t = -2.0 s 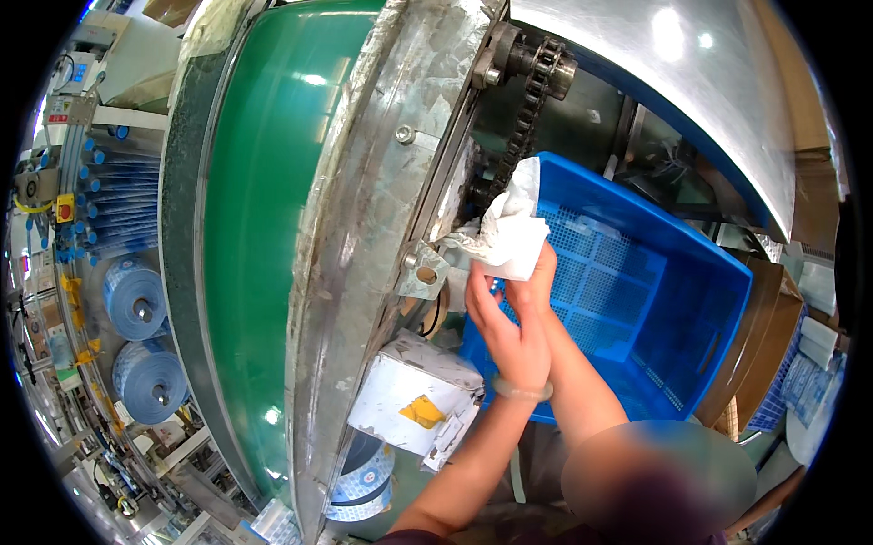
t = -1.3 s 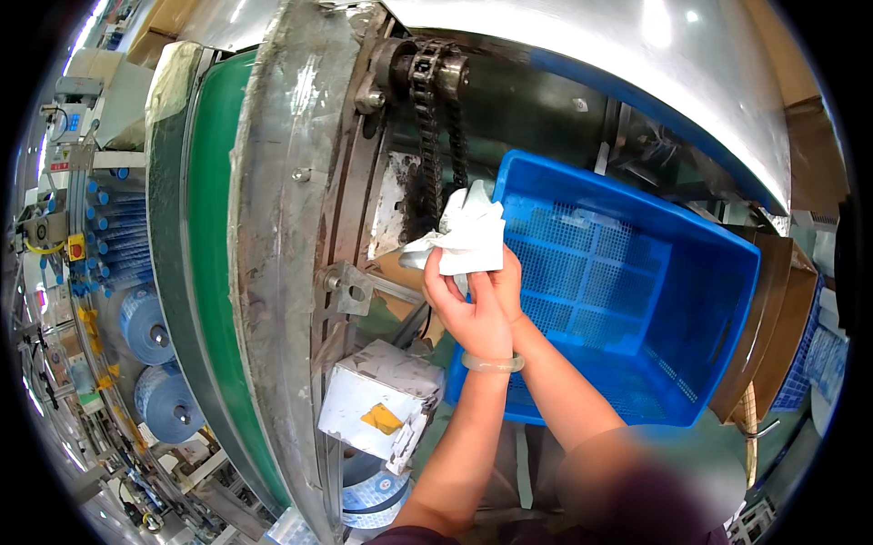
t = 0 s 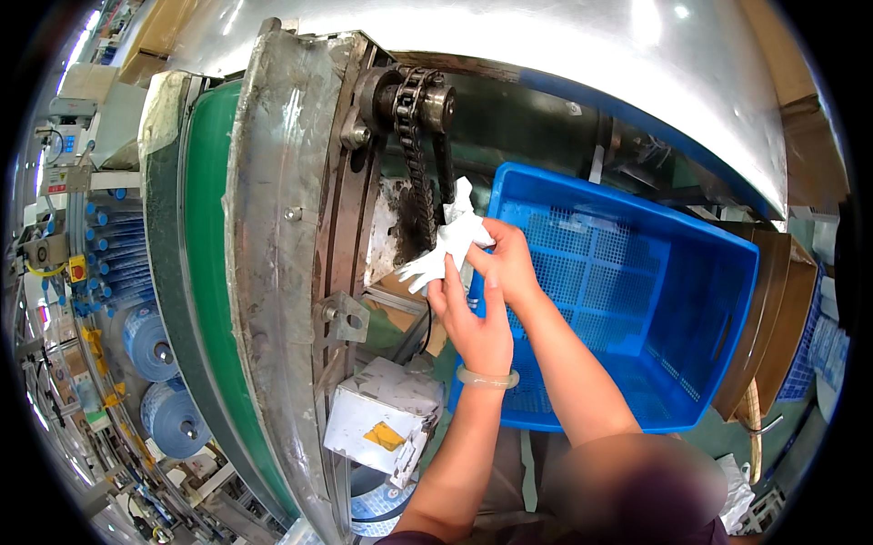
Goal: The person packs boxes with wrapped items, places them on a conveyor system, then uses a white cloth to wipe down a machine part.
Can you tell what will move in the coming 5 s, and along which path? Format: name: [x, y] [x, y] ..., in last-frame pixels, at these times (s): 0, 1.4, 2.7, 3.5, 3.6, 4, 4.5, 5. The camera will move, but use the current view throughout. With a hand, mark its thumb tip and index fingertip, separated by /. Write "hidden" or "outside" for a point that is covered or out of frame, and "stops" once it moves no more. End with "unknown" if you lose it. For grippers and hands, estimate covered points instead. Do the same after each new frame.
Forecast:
white cloth: [452, 240] [483, 226] [445, 229] [447, 235] [448, 237] [448, 242] [504, 254] [547, 302]
dark metal roller chain: [421, 153] [453, 155] [424, 156] [424, 161] [425, 164] [429, 162] [449, 151] [449, 151]
left hand: [490, 279]/[448, 257] [515, 281]/[465, 254] [433, 422]/[390, 477] [437, 421]/[387, 466] [444, 428]/[386, 473] [466, 451]/[401, 484] [517, 467]/[473, 466] [464, 451]/[449, 427]
right hand: [459, 242]/[458, 233] [483, 228]/[481, 217] [456, 218]/[461, 209] [459, 227]/[462, 219] [458, 228]/[462, 221] [459, 231]/[462, 227] [516, 248]/[526, 238] [562, 294]/[561, 292]

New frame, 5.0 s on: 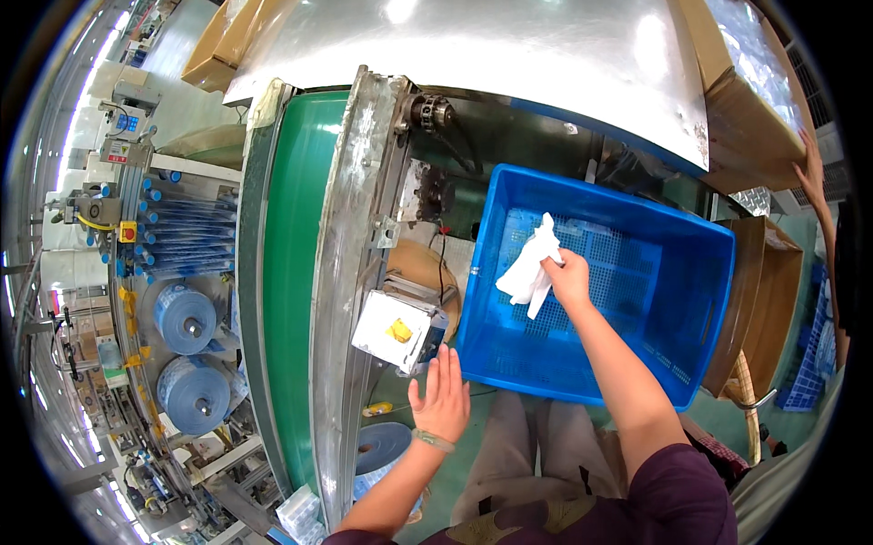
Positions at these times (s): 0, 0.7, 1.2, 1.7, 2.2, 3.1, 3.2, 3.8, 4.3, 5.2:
white cloth: [532, 267] [515, 278] [501, 275] [642, 414] [666, 448] [550, 429] [545, 416] [521, 389] [533, 344] hidden
left hand: [463, 386]/[450, 354] [464, 400]/[466, 379] [487, 456]/[482, 444] [636, 394]/[635, 380] [528, 396]/[527, 379] [509, 467]/[499, 461] [527, 487]/[518, 481] [544, 516]/[539, 514] [532, 504]/[525, 502] [541, 493]/[533, 485]
right hand: [543, 259]/[544, 260] [527, 269]/[526, 269] [511, 269]/[511, 269] [657, 409]/[645, 397] [678, 445]/[674, 432] [579, 407]/[557, 402] [555, 396]/[542, 384] [529, 365]/[523, 354] [585, 298]/[572, 284] [680, 457]/[681, 454]

